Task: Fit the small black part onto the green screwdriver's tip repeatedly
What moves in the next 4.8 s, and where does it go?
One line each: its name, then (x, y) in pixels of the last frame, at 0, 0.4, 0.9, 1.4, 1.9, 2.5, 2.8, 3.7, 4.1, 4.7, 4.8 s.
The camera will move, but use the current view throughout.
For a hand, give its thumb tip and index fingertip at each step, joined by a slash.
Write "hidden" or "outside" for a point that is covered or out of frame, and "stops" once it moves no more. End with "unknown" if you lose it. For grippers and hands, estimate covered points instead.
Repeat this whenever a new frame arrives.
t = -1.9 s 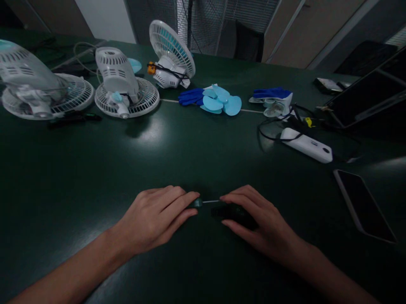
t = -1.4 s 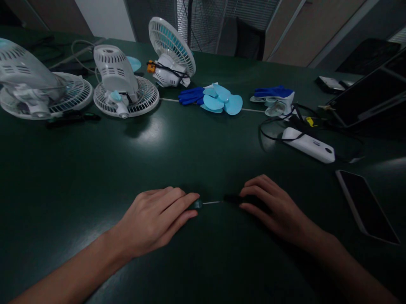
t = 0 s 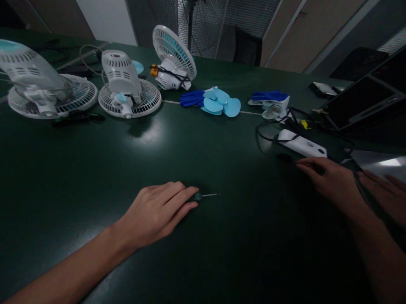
green-handled screwdriver: (198, 197) (198, 197) (198, 196) (198, 196) (198, 196) (198, 196) (198, 196) (198, 199) (196, 208) (203, 206) (200, 199)
small black plastic part: (285, 158) (285, 158) (285, 158) (285, 158) (285, 158) (285, 157) (285, 157) (254, 172) (224, 210) stops
tiny green circuit board: hidden hidden hidden hidden hidden hidden hidden hidden (223, 210) (233, 207) (229, 215)
left hand: (191, 207)/(198, 191) (190, 207)/(198, 191) (191, 206)/(198, 191) (191, 206)/(198, 190) (191, 206)/(198, 190) (191, 206)/(199, 190) (191, 205)/(198, 190) (191, 207)/(199, 193) (191, 213)/(199, 204) (195, 213)/(204, 198) (194, 209)/(202, 194)
right hand: (300, 167)/(299, 163) (305, 167)/(304, 162) (308, 159)/(309, 152) (304, 157)/(308, 153) (294, 159)/(293, 150) (290, 159)/(289, 152) (289, 160)/(288, 154) (261, 182)/(256, 169) (227, 216)/(220, 207) stops

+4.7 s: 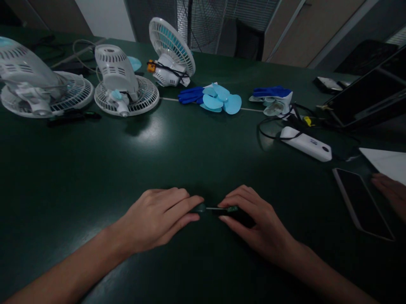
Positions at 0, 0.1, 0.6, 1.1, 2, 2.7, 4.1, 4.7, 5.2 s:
small black plastic part: (223, 211) (222, 211) (221, 211) (221, 211) (225, 209) (287, 159) stops
tiny green circuit board: (232, 209) (228, 216) (226, 215) (226, 215) hidden hidden hidden hidden hidden
right hand: (226, 216)/(219, 209) (227, 217)/(219, 209) (228, 217)/(220, 210) (228, 216)/(220, 210) (230, 216)/(222, 206) (287, 168)/(297, 160) (296, 160)/(296, 151) (288, 162)/(286, 154) (289, 163)/(287, 154)

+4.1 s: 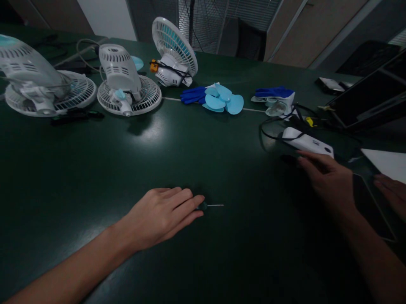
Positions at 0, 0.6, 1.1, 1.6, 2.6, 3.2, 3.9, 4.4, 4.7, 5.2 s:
small black plastic part: (289, 160) (286, 159) (287, 160) (287, 159) (291, 170) (288, 159) (245, 188) (226, 214) stops
tiny green circuit board: hidden hidden hidden hidden hidden hidden hidden (225, 215) (223, 220) (217, 228)
left hand: (197, 216)/(205, 199) (197, 215)/(206, 199) (197, 215)/(206, 199) (197, 215)/(205, 200) (197, 216)/(205, 201) (197, 215)/(206, 200) (195, 216)/(205, 202) (195, 220)/(203, 208) (197, 218)/(207, 201) (200, 221)/(208, 207)
right hand: (299, 160)/(299, 151) (291, 163)/(289, 154) (292, 164)/(290, 155) (290, 164)/(291, 158) (295, 172)/(292, 168) (292, 163)/(291, 155) (252, 196)/(244, 182) (230, 219)/(219, 201) stops

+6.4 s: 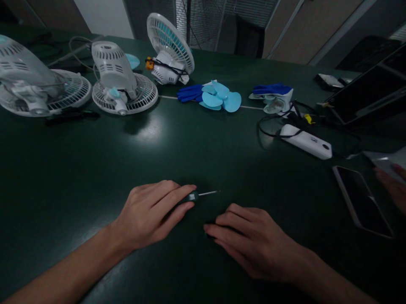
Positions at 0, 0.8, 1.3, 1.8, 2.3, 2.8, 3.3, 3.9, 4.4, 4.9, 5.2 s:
small black plastic part: hidden hidden (292, 157) (293, 158) (293, 159) (293, 160) (293, 160) (296, 158) (294, 157) (270, 164) (223, 207)
tiny green circuit board: (207, 232) (248, 171) (279, 157) (278, 157) hidden hidden hidden hidden hidden hidden (222, 212)
right hand: (223, 240)/(207, 229) (258, 182)/(248, 167) (294, 162)/(292, 153) (286, 160)/(286, 157) (281, 160)/(281, 157) (303, 154)/(303, 150) (304, 157)/(305, 149) (296, 161)/(297, 155) (295, 161)/(297, 154) (274, 169)/(272, 159) (229, 217)/(216, 206)

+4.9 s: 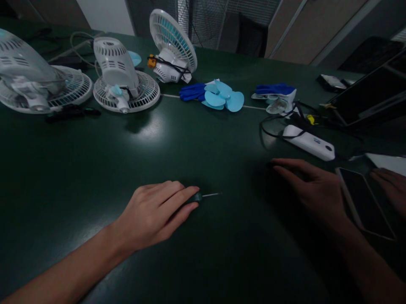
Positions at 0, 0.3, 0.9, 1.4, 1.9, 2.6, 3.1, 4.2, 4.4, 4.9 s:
green-handled screwdriver: (197, 197) (197, 202) (198, 213) (203, 205) stops
small black plastic part: (273, 165) (227, 208) (224, 212) (225, 213) (243, 187) (290, 157) stops
left hand: (190, 207)/(199, 189) (189, 209)/(198, 195) (194, 219)/(201, 209) (196, 214)/(205, 197) stops
right hand: (278, 170)/(276, 160) (233, 218)/(221, 206) (229, 220)/(223, 209) (229, 220)/(222, 208) (245, 195)/(238, 185) (301, 168)/(302, 159) (301, 171)/(301, 167) (297, 159)/(296, 150) stops

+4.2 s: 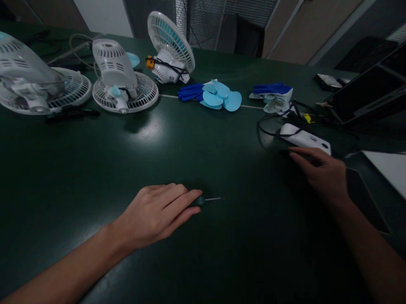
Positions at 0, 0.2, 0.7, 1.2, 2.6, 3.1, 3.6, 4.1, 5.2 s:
green-handled screwdriver: (200, 201) (200, 201) (200, 201) (200, 200) (194, 194) (195, 212) (195, 212) (198, 199) (192, 188)
small black plastic part: (286, 153) (286, 153) (286, 153) (286, 153) (219, 210) (223, 212) (220, 211) (220, 211) (287, 154)
left hand: (192, 210)/(201, 193) (192, 209)/(201, 193) (193, 210)/(201, 193) (192, 210)/(201, 193) (188, 202)/(195, 187) (190, 216)/(197, 207) (191, 217)/(198, 208) (190, 207)/(198, 190) (186, 197)/(193, 182)
right hand: (293, 156)/(292, 148) (293, 157)/(292, 148) (291, 158)/(291, 150) (287, 159)/(292, 150) (233, 219)/(225, 214) (228, 220)/(219, 209) (229, 219)/(219, 206) (228, 219)/(219, 205) (291, 166)/(300, 164)

